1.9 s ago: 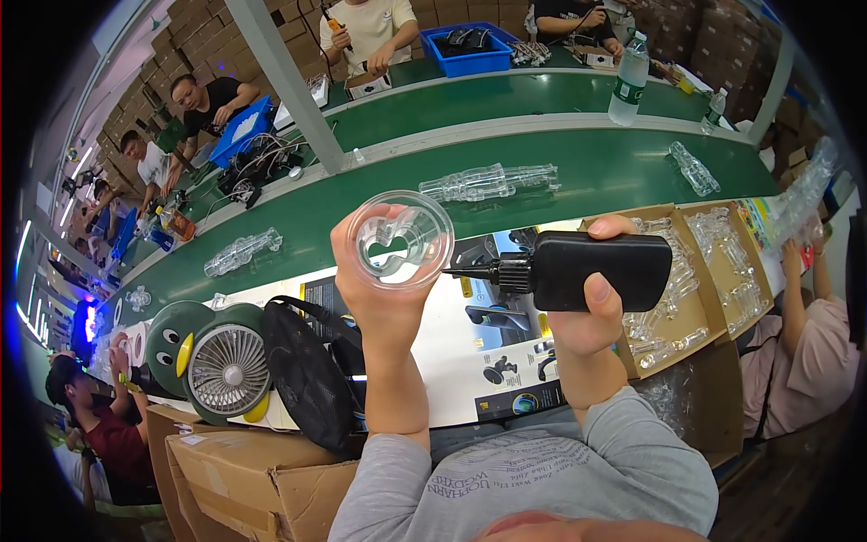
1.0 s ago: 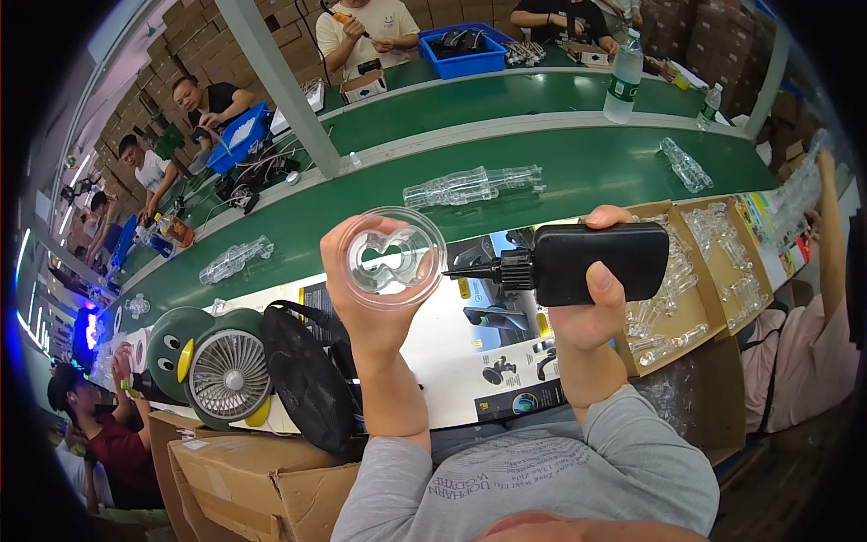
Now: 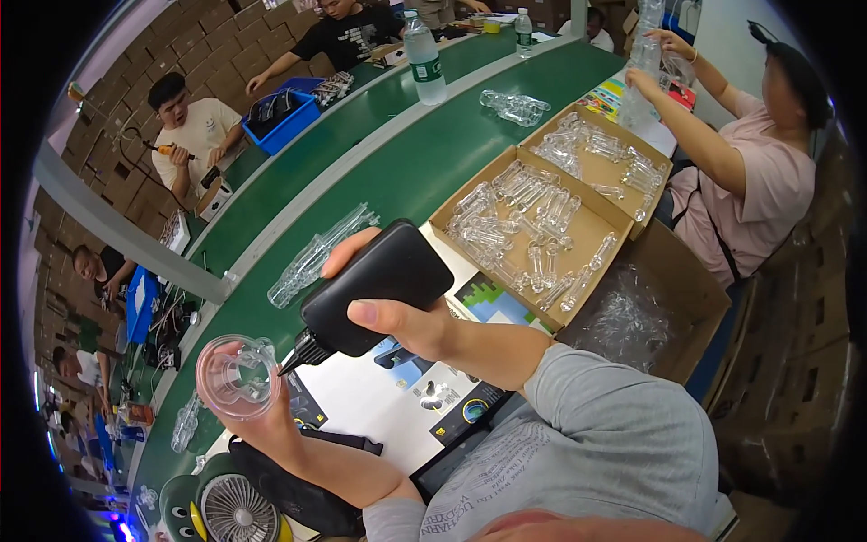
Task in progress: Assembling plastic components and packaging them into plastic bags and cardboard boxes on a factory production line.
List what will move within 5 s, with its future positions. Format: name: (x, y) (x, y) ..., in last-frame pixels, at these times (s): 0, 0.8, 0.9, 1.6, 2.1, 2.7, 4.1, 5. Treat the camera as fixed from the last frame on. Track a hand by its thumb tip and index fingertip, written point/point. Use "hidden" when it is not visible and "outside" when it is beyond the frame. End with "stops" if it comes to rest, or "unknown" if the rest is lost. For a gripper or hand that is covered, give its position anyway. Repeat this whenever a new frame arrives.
black glue bottle with nozzle: (373, 291) (374, 301) (374, 302) (377, 289) (374, 290) (384, 282) hidden (398, 257)
clear plastic legs piece with round rim: (240, 375) (260, 378) (260, 379) (261, 366) (264, 377) (265, 371) (268, 364) (276, 368)
left hand: (279, 362)/(210, 347) (294, 355)/(227, 351) (294, 356)/(229, 350) (295, 367)/(220, 343) (292, 351)/(232, 356) (294, 354)/(238, 348) (258, 379)/(229, 347) (258, 386)/(243, 335)
right hand: (357, 315)/(336, 260) (376, 310)/(355, 251) (376, 309)/(356, 250) (378, 290)/(359, 238) (374, 291)/(356, 239) (385, 285)/(370, 233) unknown

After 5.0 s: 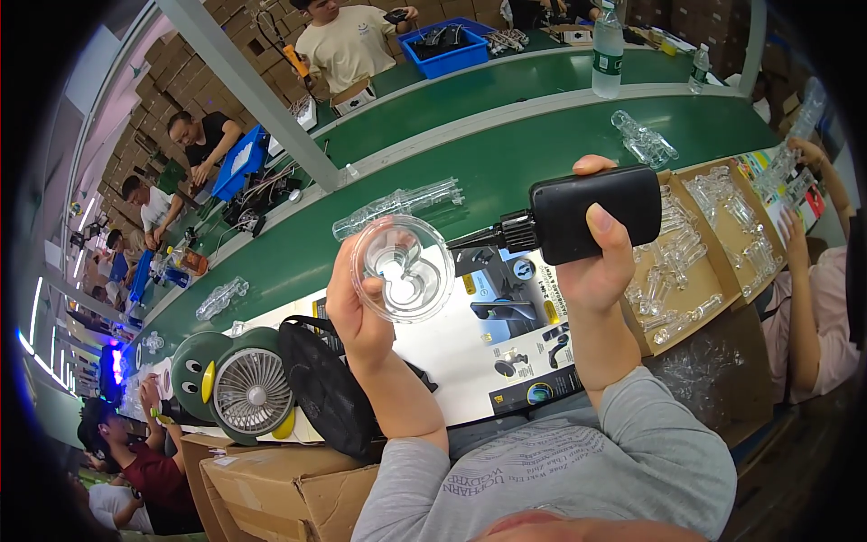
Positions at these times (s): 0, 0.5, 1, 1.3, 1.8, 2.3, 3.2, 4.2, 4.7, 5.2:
black glue bottle with nozzle: (584, 217) (545, 199) (473, 249) (495, 251) stops
clear plastic legs piece with round rim: (402, 268) (341, 252) (330, 241) (330, 241) (435, 213) (654, 132) (546, 112) (419, 205) (422, 229) (396, 265)
clear plastic figure body with arms: (643, 140) (643, 140) (643, 140) (643, 140) (643, 140) (623, 139) (537, 99) (651, 203) (641, 214) (568, 247)
left hand: (380, 279)/(375, 224) (312, 254)/(306, 220) (310, 244)/(282, 218) (314, 242)/(282, 216) (426, 222)/(381, 183) (383, 215)/(341, 181) (355, 206)/(367, 177) (316, 227)/(333, 185) (298, 231)/(315, 190) (271, 247)/(287, 222)
right hand: (595, 214)/(586, 162) (530, 201)/(539, 151) (480, 246)/(460, 242) (502, 247)/(484, 243) (431, 257)/(420, 201) (633, 127)/(637, 133) (523, 110)/(515, 110) (417, 245)/(413, 194) (413, 273)/(398, 228) (399, 313)/(376, 261)

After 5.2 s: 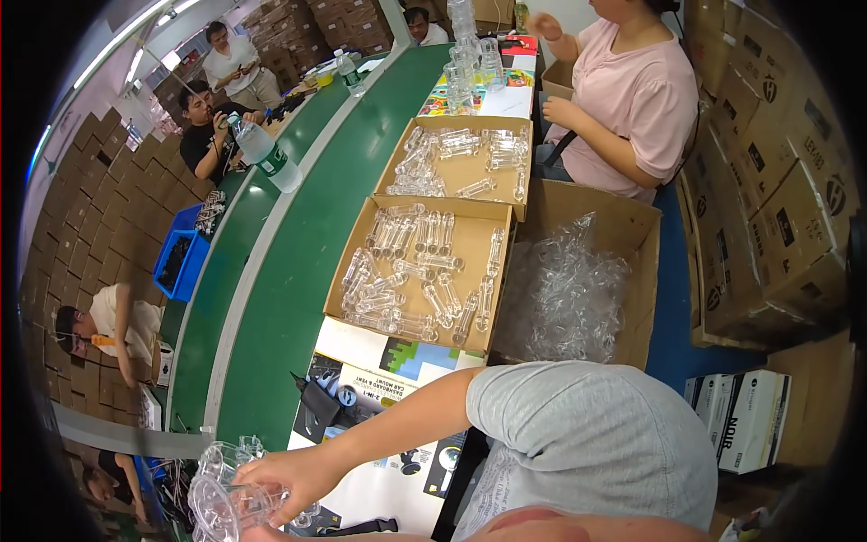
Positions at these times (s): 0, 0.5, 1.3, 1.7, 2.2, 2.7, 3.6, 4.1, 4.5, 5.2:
clear plastic legs piece with round rim: (255, 501) (274, 514) (279, 474) (297, 485) (303, 487) (295, 492) outside outside outside (246, 481)
clear plastic figure body with arms: (219, 499) (230, 520) (247, 534) outside outside outside outside outside outside outside
left hand: outside/(198, 522) (198, 538)/(187, 512) outside/(197, 533) outside outside outside outside outside outside outside
right hand: (284, 526)/(247, 508) (304, 526)/(253, 513) (289, 489)/(234, 447) (322, 497)/(262, 474) (325, 500)/(265, 483) (320, 497)/(262, 482) (341, 503)/(303, 493) (336, 487)/(294, 478) (327, 474)/(285, 459) (311, 511)/(230, 499)

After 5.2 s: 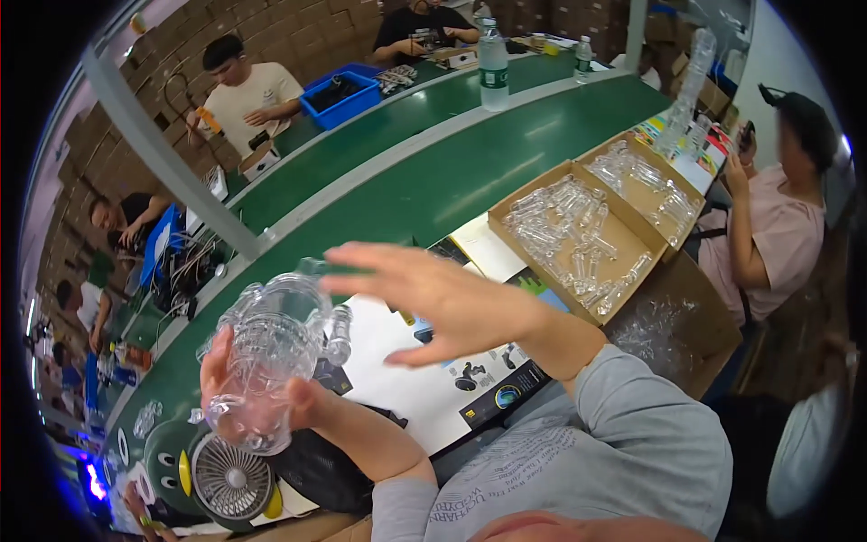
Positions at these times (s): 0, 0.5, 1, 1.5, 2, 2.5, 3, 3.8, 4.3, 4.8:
clear plastic legs piece with round rim: (309, 289) (342, 189) (507, 119) (435, 138) (344, 251) stops
clear plastic figure body with arms: (267, 363) (313, 252) (457, 143) (387, 166) (284, 290) stops
left hand: (286, 394)/(200, 374) (372, 280)/(276, 245) (334, 288)/(286, 245) (352, 283)/(320, 238) (376, 278)/(338, 236) (397, 299)/(369, 263) (415, 310)/(388, 269) stops
right hand: (396, 352)/(333, 276) (347, 267)/(313, 211) (460, 169)/(439, 154) (448, 173)/(435, 162) (450, 186)/(421, 162) (437, 232)/(440, 243) (447, 231)/(453, 247) stops

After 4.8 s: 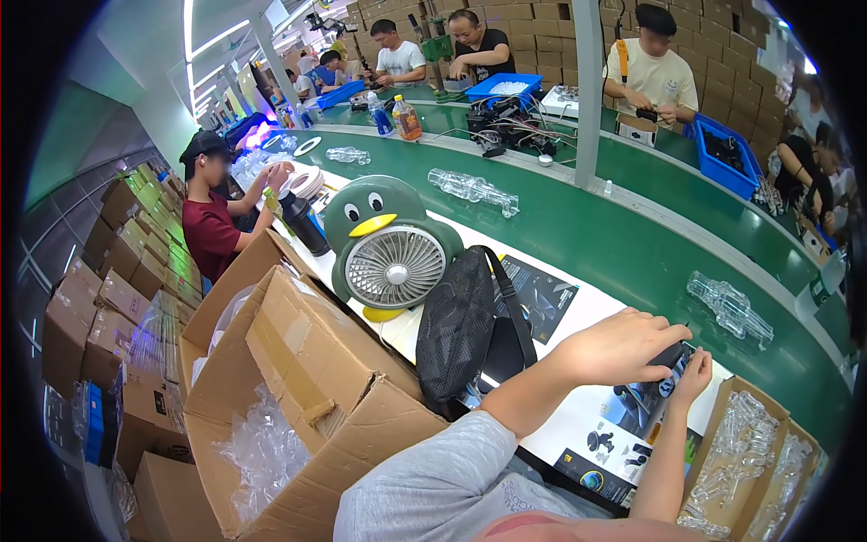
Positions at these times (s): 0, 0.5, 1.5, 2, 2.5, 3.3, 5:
left hand: (661, 375)/(681, 334) (662, 374)/(681, 333) (615, 447)/(634, 434) (429, 493)/(453, 521) (392, 506)/(422, 533) (397, 513)/(431, 537) (402, 515)/(432, 538)

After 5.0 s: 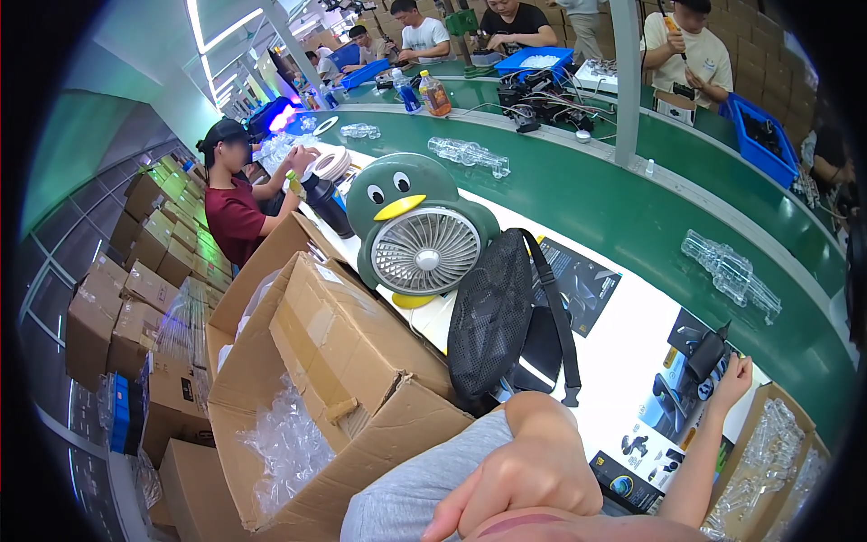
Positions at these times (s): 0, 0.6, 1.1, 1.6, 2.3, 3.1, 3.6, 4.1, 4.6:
left hand: outside outside outside (430, 541)/outside outside outside outside (410, 528)/outside unknown

